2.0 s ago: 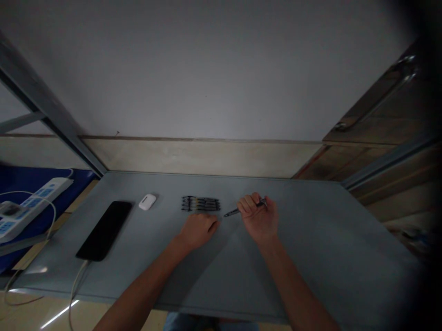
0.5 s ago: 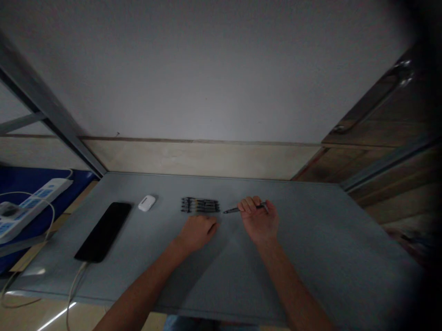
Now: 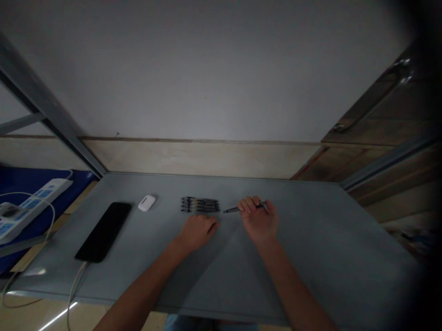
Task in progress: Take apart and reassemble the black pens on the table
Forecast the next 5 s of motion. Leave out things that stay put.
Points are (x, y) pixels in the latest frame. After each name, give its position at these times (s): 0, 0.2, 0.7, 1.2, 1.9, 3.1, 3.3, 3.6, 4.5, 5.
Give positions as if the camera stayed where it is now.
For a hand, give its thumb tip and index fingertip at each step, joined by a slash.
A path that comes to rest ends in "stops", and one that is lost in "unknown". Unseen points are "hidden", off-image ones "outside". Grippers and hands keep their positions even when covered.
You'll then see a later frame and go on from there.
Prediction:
black click pen: (244, 208) (245, 207) (241, 208) (199, 198) (171, 199) (172, 205) stops
black click pen: (200, 211) (200, 211) (200, 211) (200, 211) (200, 211) (210, 212) stops
left hand: (219, 224)/(214, 227) (219, 224)/(214, 227) (225, 225)/(223, 231) (194, 192)/(201, 198) (176, 196)/(174, 197) (210, 215)/(213, 212) (212, 216)/(212, 215) (213, 214)/(213, 215) (212, 214)/(212, 215) (216, 215)/(214, 216)
right hand: (268, 197)/(262, 206) (267, 197)/(262, 206) (259, 192)/(251, 204) (209, 224)/(201, 206) (215, 216)/(205, 211) (216, 216)/(211, 213) (216, 217)/(212, 218) (217, 214)/(215, 215) (218, 214)/(215, 209) (220, 213)/(215, 212)

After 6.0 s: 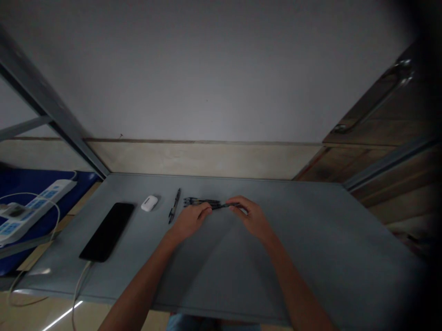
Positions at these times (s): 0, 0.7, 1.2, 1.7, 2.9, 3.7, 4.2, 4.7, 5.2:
black click pen: (204, 211) (198, 204) (201, 208) (200, 207) (207, 216) (209, 218) (199, 209) (193, 207) (194, 208)
black pen grip section: (238, 206) (237, 201) (231, 207) (236, 206) (228, 215) stops
pen ink refill: (220, 207) (207, 196) (208, 200) (205, 198) (221, 207) (220, 210) (220, 206) (215, 204) (215, 204)
left hand: (211, 210)/(211, 214) (204, 200)/(205, 203) (213, 207)/(211, 211) (210, 206)/(208, 208) (217, 211)/(216, 219) (218, 215)/(217, 215) (208, 203)/(206, 213) (201, 197)/(201, 211) (202, 200)/(202, 212)
right hand: (231, 206)/(226, 203) (236, 200)/(233, 196) (226, 207)/(222, 202) (232, 205)/(231, 203) (234, 200)/(231, 204) (224, 207)/(227, 218) (228, 204)/(229, 213) (228, 204)/(228, 214) (227, 205)/(227, 211)

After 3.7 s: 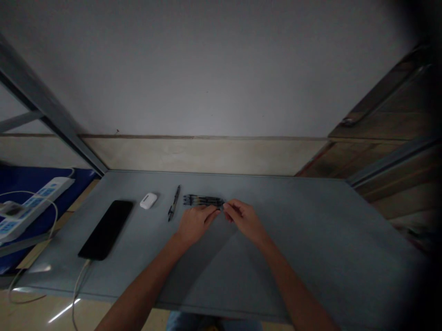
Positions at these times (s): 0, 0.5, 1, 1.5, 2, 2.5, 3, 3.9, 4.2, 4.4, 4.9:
black click pen: (209, 216) (199, 207) (192, 204) stops
pen ink refill: (220, 208) (220, 203) (215, 202) stops
left hand: (219, 212)/(217, 212) (208, 201)/(206, 210) (201, 195)/(201, 208) stops
right hand: (225, 205)/(227, 215) (229, 201)/(230, 211) (228, 202)/(229, 212) (228, 202)/(227, 208) (228, 203)/(227, 208) (228, 201)/(227, 212) (228, 202)/(227, 211) (228, 203)/(226, 207) (229, 202)/(228, 209) (228, 204)/(226, 204) (228, 202)/(228, 210)

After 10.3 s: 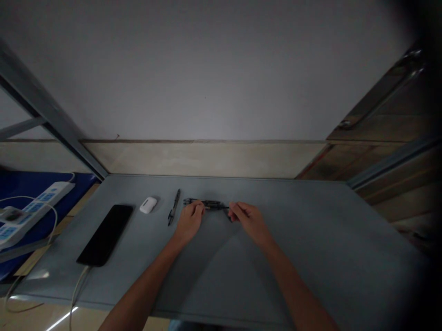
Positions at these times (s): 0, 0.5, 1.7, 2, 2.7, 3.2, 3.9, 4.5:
black click pen: (193, 211) (193, 210) (205, 216) (204, 214) (205, 216) (206, 215) (212, 219) (219, 219)
black pen grip section: (229, 217) (229, 217) (230, 211) (234, 210) (234, 201) (233, 201) hidden hidden
left hand: (200, 205)/(201, 214) (200, 204)/(201, 214) (214, 211)/(215, 215) (212, 209)/(214, 210) (213, 212)/(216, 211) (212, 212)/(215, 211) (219, 220)/(219, 216) (222, 222)/(221, 217)
right hand: (231, 203)/(230, 215) (229, 205)/(227, 214) (224, 213)/(227, 209) (233, 209)/(234, 211) (239, 198)/(236, 197) (238, 198)/(235, 197) (224, 209)/(224, 216) (222, 210)/(229, 227)

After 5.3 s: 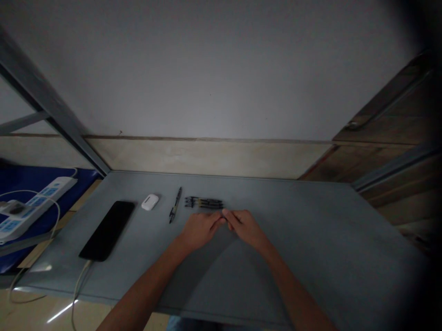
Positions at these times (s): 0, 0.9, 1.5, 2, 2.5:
black click pen: (221, 218) (219, 219) (206, 212) (216, 202) (229, 212)
left hand: (223, 220)/(222, 218) (225, 223)/(223, 216) (210, 201)/(214, 209) (213, 202)/(215, 200) (226, 223)/(223, 217)
right hand: (224, 210)/(230, 227) (222, 211)/(229, 227) (219, 216)/(215, 222) (242, 198)/(236, 198) (251, 194)/(237, 208)

